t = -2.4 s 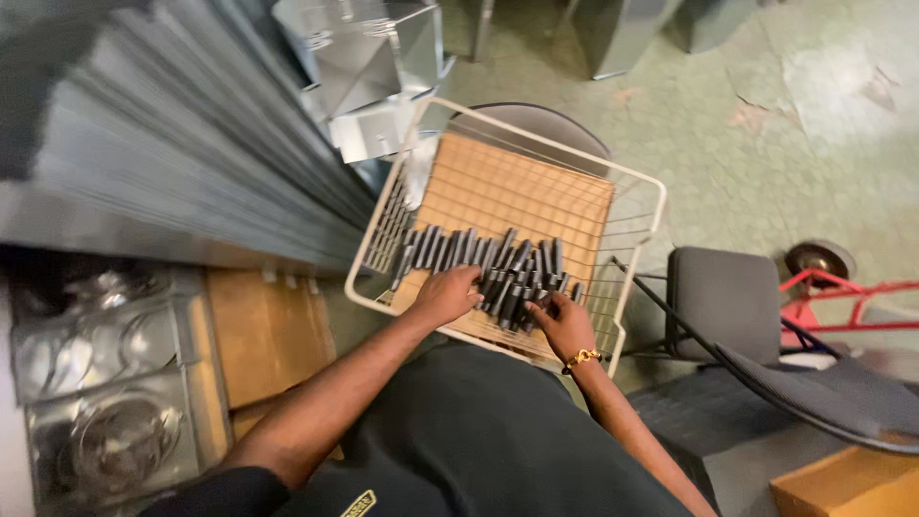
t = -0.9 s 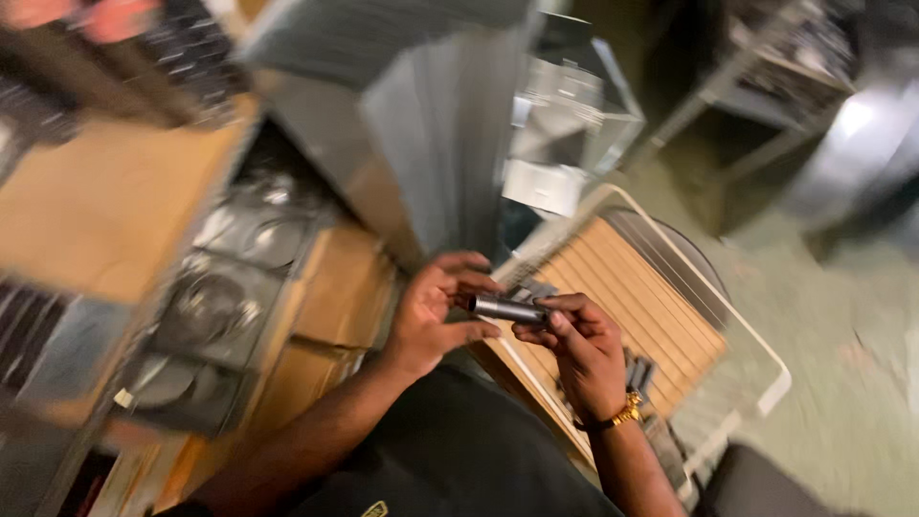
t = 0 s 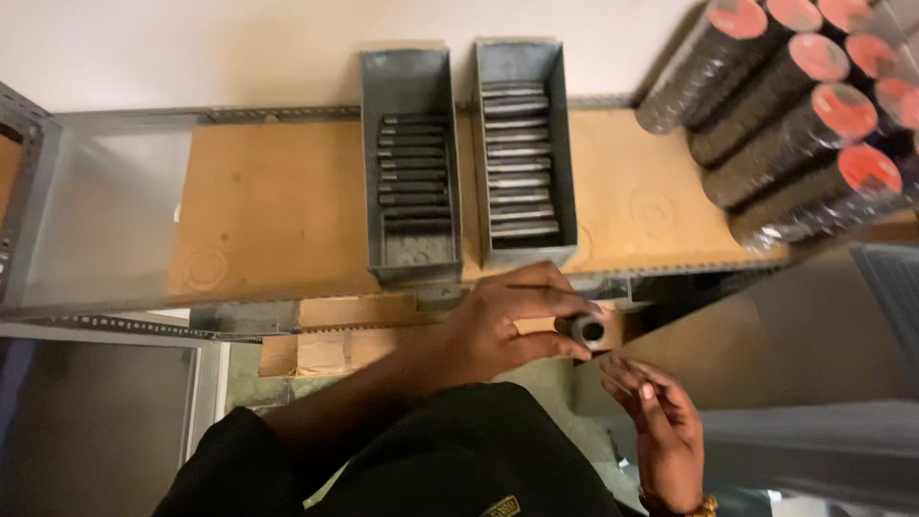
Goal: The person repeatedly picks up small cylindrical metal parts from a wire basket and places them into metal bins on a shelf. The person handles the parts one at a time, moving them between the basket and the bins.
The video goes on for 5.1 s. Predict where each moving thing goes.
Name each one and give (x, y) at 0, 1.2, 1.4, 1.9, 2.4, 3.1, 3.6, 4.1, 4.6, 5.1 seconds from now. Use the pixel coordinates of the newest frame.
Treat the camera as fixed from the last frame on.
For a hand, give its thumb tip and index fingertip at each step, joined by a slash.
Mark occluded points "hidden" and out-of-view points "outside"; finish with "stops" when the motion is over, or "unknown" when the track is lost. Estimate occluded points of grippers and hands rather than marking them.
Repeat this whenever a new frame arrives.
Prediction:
short threaded steel pipe: (582, 329) (514, 108) (518, 102) (520, 128) hidden hidden hidden (532, 121) (535, 128) (568, 209)
short threaded steel pipe: hidden hidden hidden hidden hidden outside outside (708, 463) (687, 379) (640, 304)
left hand: (585, 356)/(606, 309) (521, 121)/(503, 103) (526, 115)/(507, 97) (589, 318)/(573, 310) (617, 386)/(604, 364) (591, 378)/(583, 366) (517, 131)/(500, 127) (532, 135)/(554, 108) (522, 128)/(546, 122) (564, 289)/(557, 224)
right hand: (642, 388)/(630, 369) (689, 449)/(679, 432) (698, 477)/(688, 459) outside outside outside outside (792, 503)/(682, 431) (706, 372)/(644, 373) (618, 296)/(611, 269)

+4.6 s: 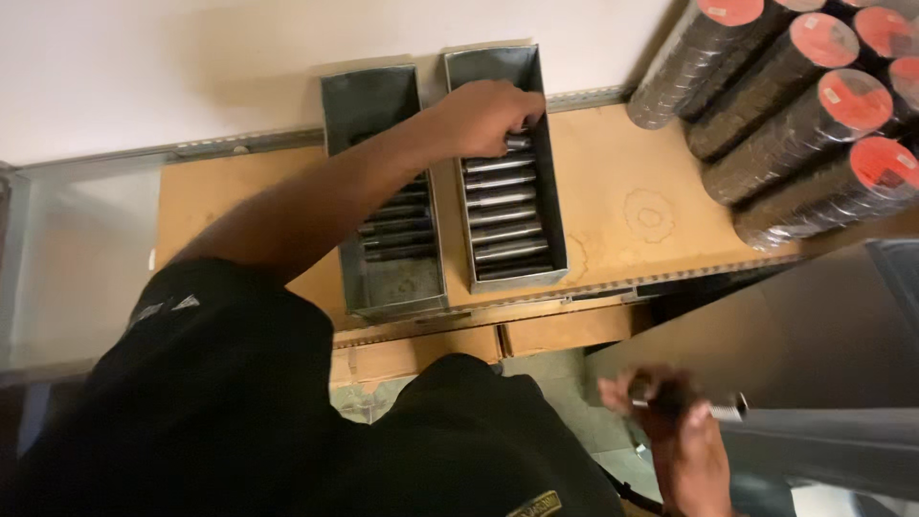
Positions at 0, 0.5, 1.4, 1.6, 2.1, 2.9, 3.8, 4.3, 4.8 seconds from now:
short threaded steel pipe: (505, 142) (496, 337) (382, 274) (389, 271) hidden hidden hidden hidden hidden
short threaded steel pipe: (689, 402) (627, 345) (556, 289) (544, 277) (459, 300) (396, 282) hidden hidden hidden
left hand: (495, 139)/(519, 131) (530, 363)/(510, 305) (404, 245)/(413, 252) (406, 246)/(403, 252) (403, 344)/(412, 305) (374, 274)/(369, 280) outside outside outside
right hand: (707, 404)/(643, 399) (596, 358)/(591, 314) (553, 319)/(533, 281) (546, 301)/(540, 286) (432, 326)/(429, 289) (566, 390)/(574, 333) outside outside outside

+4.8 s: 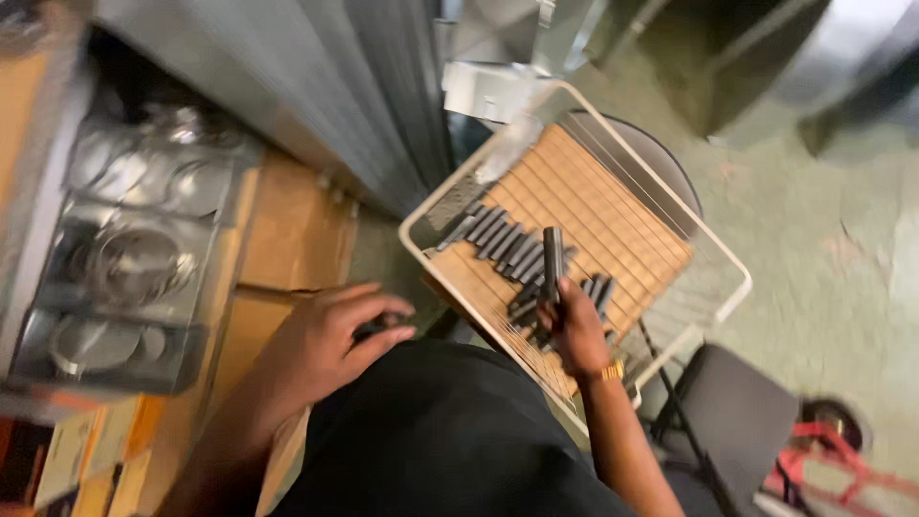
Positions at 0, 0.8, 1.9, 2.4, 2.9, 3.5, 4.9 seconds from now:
short threaded steel pipe: (553, 264) outside hidden hidden hidden hidden hidden
short threaded steel pipe: hidden hidden hidden hidden (532, 272) (400, 296) outside
left hand: (409, 335)/(406, 321) outside outside (235, 307)/(230, 290) (287, 341)/(281, 323) (323, 343)/(308, 292) outside
right hand: (563, 276)/(562, 303) (239, 308)/(223, 275) (331, 233)/(336, 241) (513, 296)/(540, 295) (511, 299)/(547, 242) (395, 338)/(426, 236) (201, 235)/(233, 238)

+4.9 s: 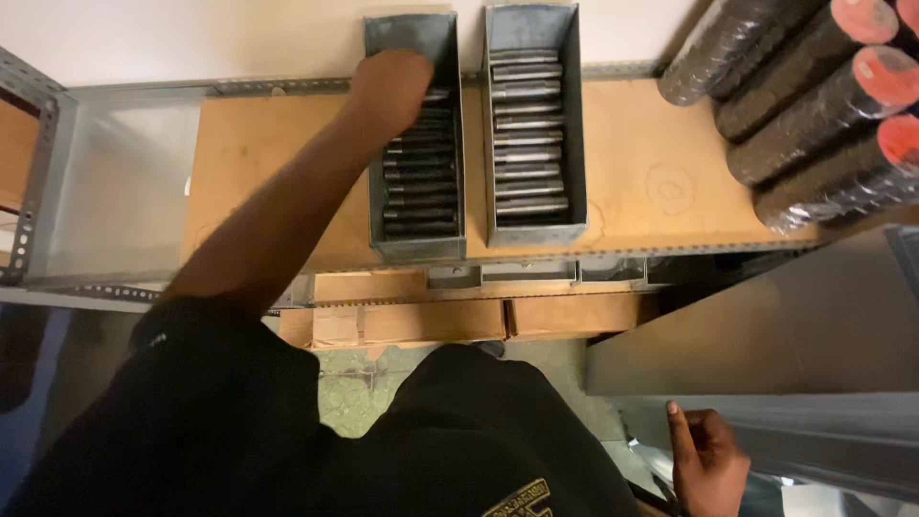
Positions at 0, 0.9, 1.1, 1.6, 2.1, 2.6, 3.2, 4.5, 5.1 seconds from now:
short threaded steel pipe: hidden hidden hidden outside outside outside (639, 515) hidden hidden
left hand: (396, 97)/(405, 101) (453, 125)/(430, 108) (560, 294)/(546, 286) outside/(609, 505) (567, 516)/(569, 497) outside/(611, 500) outside/(648, 495) (583, 202)/(552, 201) (614, 460)/(597, 449)
right hand: (674, 409)/(676, 431) (693, 490)/outside outside outside outside outside outside outside outside

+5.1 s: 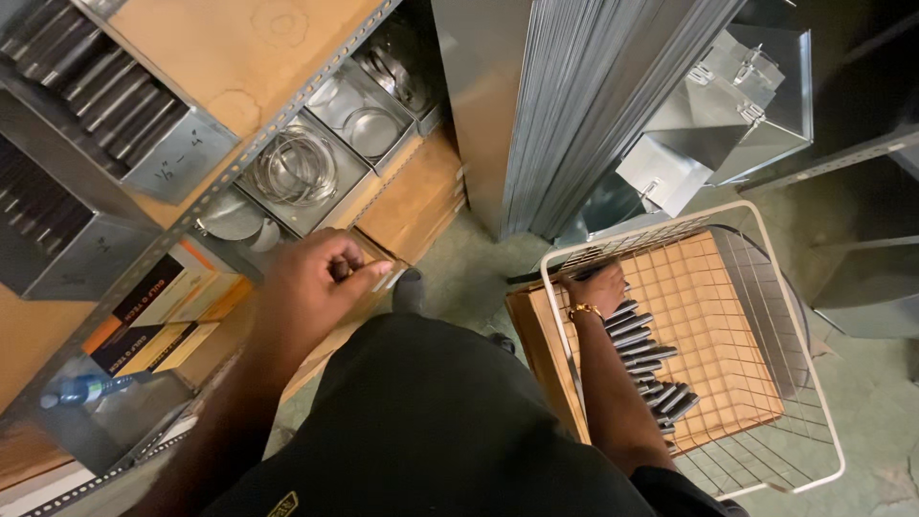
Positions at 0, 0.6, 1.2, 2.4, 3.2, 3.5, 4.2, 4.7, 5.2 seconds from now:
short threaded steel pipe: (592, 271) (522, 258) (3, 169) hidden hidden hidden hidden hidden hidden
short threaded steel pipe: hidden hidden hidden hidden (584, 277) (603, 278) (383, 232) outside outside
left hand: (379, 269)/(361, 274) (457, 290)/(446, 249) (49, 193)/(25, 156) (181, 158)/(167, 174) (479, 324)/(462, 323) (482, 315)/(464, 310) (383, 263)/(376, 224) outside outside
right hand: (557, 281)/(611, 266) (485, 289)/(607, 234) (368, 303)/(378, 175) (585, 235)/(588, 255) (553, 293)/(596, 266) (567, 289)/(630, 265) (379, 275)/(386, 216) (375, 239)/(375, 157) (364, 209)/(359, 141)

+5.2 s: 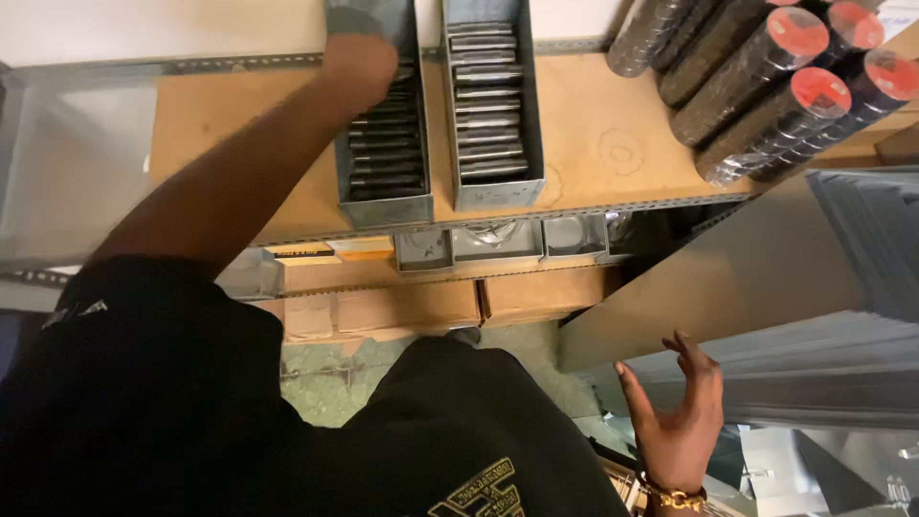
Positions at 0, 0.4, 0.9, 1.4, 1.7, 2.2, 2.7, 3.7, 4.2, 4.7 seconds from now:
short threaded steel pipe: hidden hidden hidden outside outside outside outside (683, 490) (430, 164) (411, 143)
left hand: (374, 79)/(371, 81) (366, 92)/(368, 75) (544, 212)/(525, 199) (678, 426)/(679, 410) (678, 467)/(678, 450) (659, 458)/(641, 437) (670, 506)/(662, 486) (649, 485)/(676, 459) (450, 187)/(439, 143) (444, 158)/(436, 123)
right hand: (620, 371)/(675, 334) (627, 379)/(684, 345) (691, 500)/(737, 493) outside outside outside outside (638, 482)/(675, 466) (542, 312)/(568, 275) (479, 198)/(488, 153)

